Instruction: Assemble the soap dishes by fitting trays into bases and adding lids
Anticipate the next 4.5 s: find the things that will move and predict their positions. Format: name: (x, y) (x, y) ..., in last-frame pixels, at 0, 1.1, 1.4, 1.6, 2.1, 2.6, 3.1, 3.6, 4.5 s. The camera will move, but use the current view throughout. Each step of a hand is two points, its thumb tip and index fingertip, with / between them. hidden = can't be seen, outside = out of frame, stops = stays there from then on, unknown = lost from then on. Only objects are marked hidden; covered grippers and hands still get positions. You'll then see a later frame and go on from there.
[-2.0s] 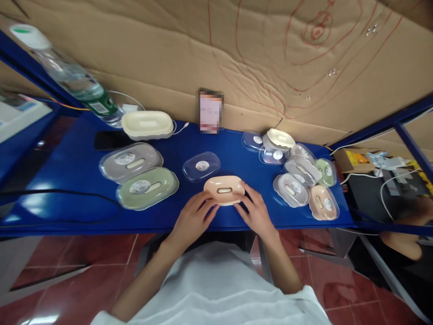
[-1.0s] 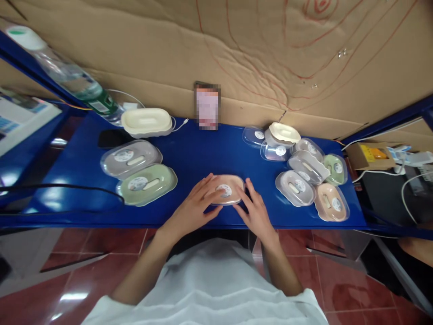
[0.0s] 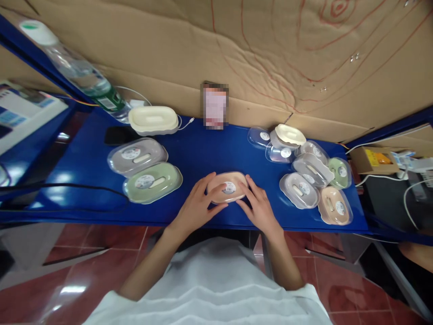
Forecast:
peach soap dish: (227, 189) (175, 147) stops
clear lid with sticker: (227, 187) (175, 144) stops
cream soap dish base: (290, 135) (290, 135) (284, 135) (248, 159) (212, 179) (206, 175) (210, 179) (206, 189) (217, 188)
grey slotted tray: (279, 142) (279, 142) (279, 142) (279, 142) (279, 142) (279, 142) (257, 146) (209, 174) (217, 187)
clear lid with sticker: (281, 153) (281, 153) (281, 153) (281, 153) (277, 155) (262, 168) stops
left hand: (224, 203)/(226, 186) (169, 207)/(171, 195) (206, 212)/(215, 208) (213, 208)/(218, 197) (204, 199)/(200, 189) (197, 191)/(196, 184) (199, 193)/(198, 184) (200, 193)/(199, 176) (206, 202)/(204, 189)
right hand: (239, 200)/(239, 181) (245, 149)/(247, 130) (280, 145)/(280, 139) (243, 174)/(241, 168) (259, 173)/(270, 157) (271, 161)/(275, 149) (249, 161)/(247, 153) (214, 190)/(210, 175) (255, 177)/(261, 163)

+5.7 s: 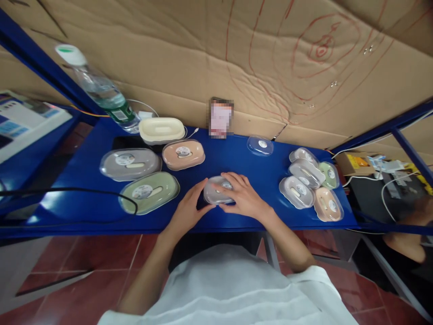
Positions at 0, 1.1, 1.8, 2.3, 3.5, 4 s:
grey slotted tray: (219, 191) (218, 192) (198, 188) (180, 182) stops
clear lid with sticker: (219, 189) (218, 188) (198, 186) (181, 180) stops
clear lid with sticker: (260, 145) (260, 145) (260, 145) (259, 147) (222, 194) (224, 195)
green lidded soap dish: (150, 192) (150, 192) (123, 199) (117, 197) stops
left hand: (213, 204)/(207, 180) (213, 204)/(206, 180) (145, 216)/(143, 205) (198, 222)/(207, 214) (219, 207)/(223, 199) (221, 209)/(222, 201)
right hand: (221, 205)/(212, 187) (214, 207)/(209, 186) (200, 202)/(194, 184) (246, 158)/(253, 145) (311, 197)/(313, 186) (236, 221)/(224, 218)

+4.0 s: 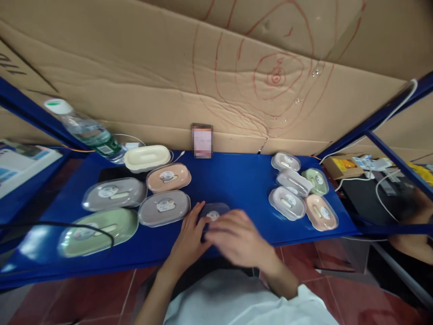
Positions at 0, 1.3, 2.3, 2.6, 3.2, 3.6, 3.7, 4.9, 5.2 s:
clear lid with sticker: (213, 216) (215, 228) (215, 229) (215, 228) (215, 228) (215, 228) stops
grey lidded soap dish: (295, 182) (294, 178) (279, 186) (277, 184) (276, 182) (275, 178) (276, 178) (283, 181) (283, 181)
cream soap dish base: (147, 157) (147, 157) (147, 157) (147, 157) (147, 157) (147, 157) (147, 157) (140, 160) (138, 155)
left hand: (210, 231)/(211, 222) (213, 243)/(213, 221) (213, 243)/(213, 221) (213, 243)/(213, 221) (213, 243)/(213, 221) (213, 243)/(214, 221) (213, 243)/(214, 221) (216, 247)/(214, 223) (214, 251)/(212, 226)
right hand: (218, 246)/(205, 244) (298, 189)/(306, 177) (294, 181)/(290, 182) (291, 180)/(292, 176) (273, 181)/(285, 169) (266, 179)/(283, 167) (266, 179)/(283, 166) (149, 172)/(136, 155) (148, 173)/(133, 154)

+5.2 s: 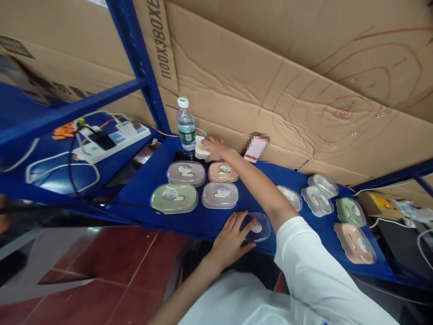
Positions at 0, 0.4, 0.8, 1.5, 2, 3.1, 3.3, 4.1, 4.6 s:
clear lid with sticker: (255, 227) (255, 227) (256, 227) (256, 227) (248, 217) (237, 225) (233, 228) (239, 223) (249, 219)
cream soap dish base: (203, 146) (212, 141) (213, 150) (229, 158) (274, 206) (286, 225) (286, 236) (273, 223) (273, 223)
grey slotted tray: (202, 156) (202, 156) (202, 156) (202, 151) (280, 174) (266, 195) (266, 195) (275, 193) (284, 199)
left hand: (252, 244)/(255, 220) (252, 243)/(256, 221) (253, 242)/(256, 220) (253, 243)/(257, 221) (247, 232)/(250, 216) (235, 239)/(236, 229) (233, 240)/(232, 229) (239, 237)/(238, 223) (249, 232)/(248, 219)
right hand: (207, 162)/(201, 145) (210, 147)/(201, 144) (219, 153)/(210, 149) (208, 158)/(203, 157) (281, 186)/(276, 182) (288, 215)/(277, 203) (271, 232)/(259, 218) (272, 204)/(272, 196) (293, 215)/(286, 206)

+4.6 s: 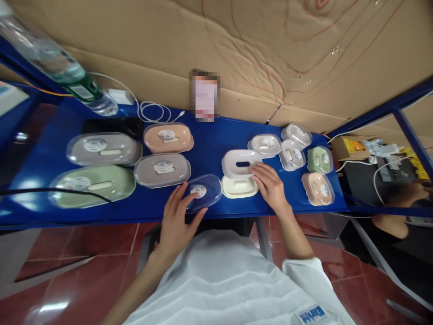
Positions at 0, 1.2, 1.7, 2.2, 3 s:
clear lid with sticker: (201, 192) (222, 184) (220, 184) (221, 182) (238, 164)
grey slotted tray: (242, 163) (221, 186) (220, 186) (221, 184) (237, 166)
left hand: (202, 206)/(198, 193) (220, 201)/(223, 187) (217, 201)/(218, 184) (218, 199)/(218, 182) (177, 190)/(171, 176)
right hand: (253, 179)/(246, 170) (233, 197)/(233, 176) (231, 197)/(236, 175) (232, 195)/(227, 179) (236, 179)/(248, 167)

